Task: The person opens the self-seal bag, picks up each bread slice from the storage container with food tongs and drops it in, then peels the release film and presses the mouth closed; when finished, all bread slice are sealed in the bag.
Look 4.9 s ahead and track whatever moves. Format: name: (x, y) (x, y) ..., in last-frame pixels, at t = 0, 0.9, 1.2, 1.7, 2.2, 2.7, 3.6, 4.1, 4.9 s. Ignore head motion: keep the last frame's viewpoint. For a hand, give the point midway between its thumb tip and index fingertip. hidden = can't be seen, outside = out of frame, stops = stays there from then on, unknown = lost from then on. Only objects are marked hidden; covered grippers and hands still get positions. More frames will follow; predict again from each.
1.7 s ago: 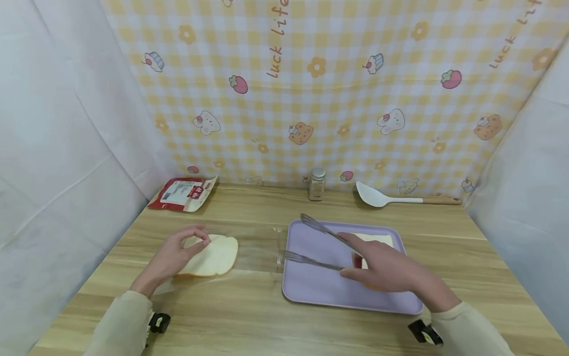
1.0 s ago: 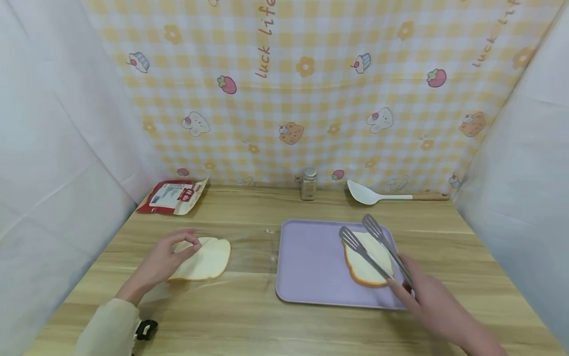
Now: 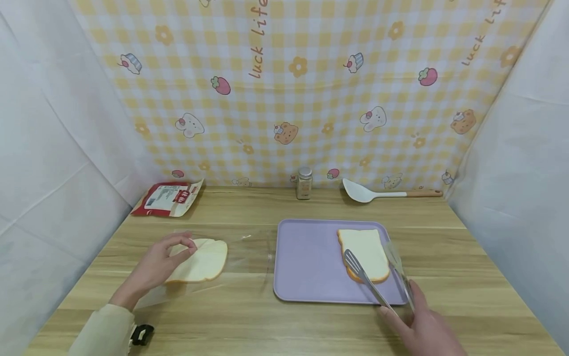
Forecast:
metal food tongs: (389, 287) (385, 287) (386, 287) (387, 287) (385, 288) (381, 289) (368, 282) (345, 285) (320, 285)
white bread slice: (365, 255) (365, 255) (366, 255) (367, 255) (366, 255) (363, 248) (343, 247) (316, 257) (287, 262)
right hand: (395, 295) (388, 293) (388, 290) (387, 291) (386, 292) (383, 296) (368, 290) (349, 293) (325, 290)

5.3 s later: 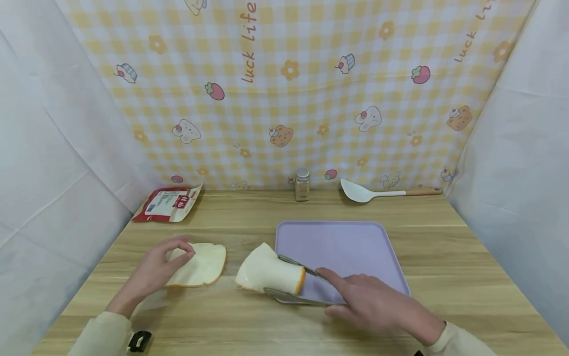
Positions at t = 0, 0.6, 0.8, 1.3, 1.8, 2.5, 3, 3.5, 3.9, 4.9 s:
metal food tongs: (309, 286) (301, 282) (296, 280) (282, 275) (271, 273) (258, 271) (250, 271) (245, 267) (246, 264) (228, 262)
white bread slice: (270, 272) (257, 272) (253, 271) (239, 269) (229, 268) (217, 267) (209, 268) (205, 266) (206, 263) (199, 264)
right hand: (317, 292) (304, 286) (300, 284) (286, 279) (274, 277) (262, 275) (253, 273) (247, 266) (248, 263) (228, 262)

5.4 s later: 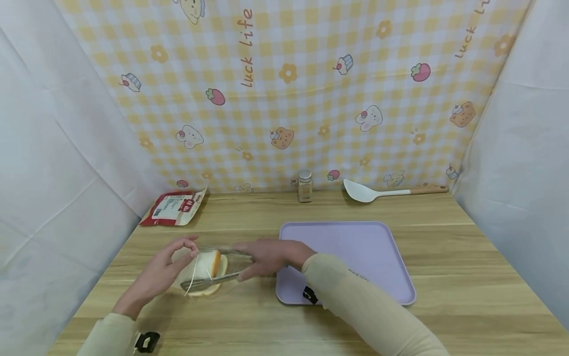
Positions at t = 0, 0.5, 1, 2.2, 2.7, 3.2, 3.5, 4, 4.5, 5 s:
metal food tongs: (225, 266) (227, 268) (229, 266) (257, 262) (272, 260) (286, 255) (301, 249) (363, 230) (429, 235) (443, 259)
right hand: (226, 265) (228, 267) (231, 266) (255, 262) (271, 260) (285, 255) (302, 249) (364, 233) (430, 239) (447, 269)

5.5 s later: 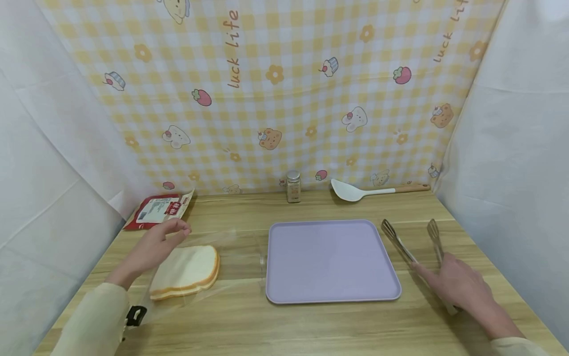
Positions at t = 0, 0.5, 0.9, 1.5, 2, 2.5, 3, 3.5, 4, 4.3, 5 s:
white bread slice: (186, 268) (186, 268) (186, 268) (192, 267) (188, 265) (178, 262) (178, 256) (187, 245) (194, 241) (202, 236) (215, 244)
white bread slice: (188, 291) (188, 291) (188, 291) (192, 288) (190, 285) (187, 276) (191, 266) (202, 247) (201, 223) (205, 218) (217, 226)
clear self-seal plastic bag: (204, 270) (204, 270) (204, 270) (207, 267) (205, 262) (200, 252) (198, 235) (205, 219) (207, 217) (206, 215) (213, 221)
left hand: (186, 233) (212, 235) (215, 232) (218, 246) (208, 235) (196, 216) (187, 201) (183, 193) (162, 195) (153, 203) (162, 215)
right hand: (429, 268) (432, 264) (432, 263) (438, 255) (417, 245) (363, 249) (260, 258) (227, 229) (242, 215) (243, 208) (245, 206)

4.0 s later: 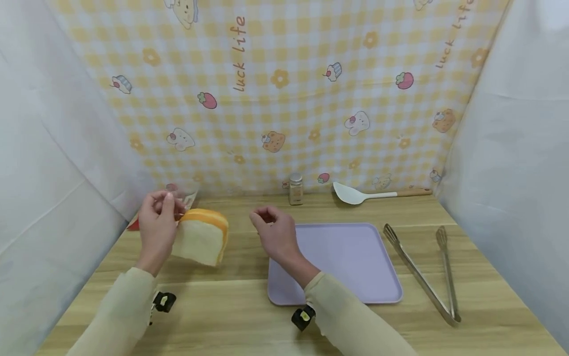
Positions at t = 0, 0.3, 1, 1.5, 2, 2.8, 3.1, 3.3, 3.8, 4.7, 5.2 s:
white bread slice: (199, 240) (208, 235) (220, 244) (222, 245) (223, 246) (224, 247) (220, 254) stops
white bread slice: (206, 223) (210, 218) (222, 226) (224, 226) (225, 225) (225, 226) hidden hidden hidden hidden hidden
left hand: (167, 195) (159, 203) (167, 215) (175, 206) (170, 204) (164, 200) (164, 200) (162, 200) (164, 203) stops
right hand: (246, 215) (247, 209) (249, 207) (247, 208) (252, 204) (242, 192) (175, 209) (159, 205) (157, 202) (154, 206) (159, 207)

